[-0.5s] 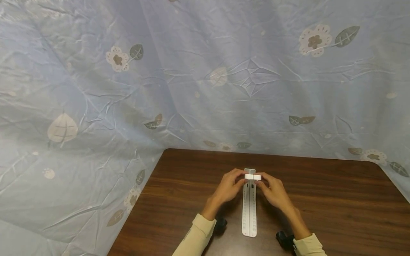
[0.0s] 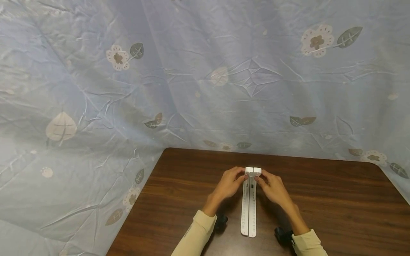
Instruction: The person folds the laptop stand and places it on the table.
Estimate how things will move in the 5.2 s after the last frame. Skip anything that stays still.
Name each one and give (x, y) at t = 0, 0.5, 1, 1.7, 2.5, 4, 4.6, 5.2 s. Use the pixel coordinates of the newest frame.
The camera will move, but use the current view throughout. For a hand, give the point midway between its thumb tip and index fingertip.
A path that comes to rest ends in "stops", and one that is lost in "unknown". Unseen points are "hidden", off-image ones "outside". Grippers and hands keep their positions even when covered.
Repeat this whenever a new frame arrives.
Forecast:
left hand: (240, 171) (240, 169) (239, 169) (239, 170) (238, 174) (236, 190) (236, 196) (235, 199)
right hand: (247, 173) (246, 170) (246, 170) (246, 172) (246, 176) (246, 191) (245, 197) (245, 199)

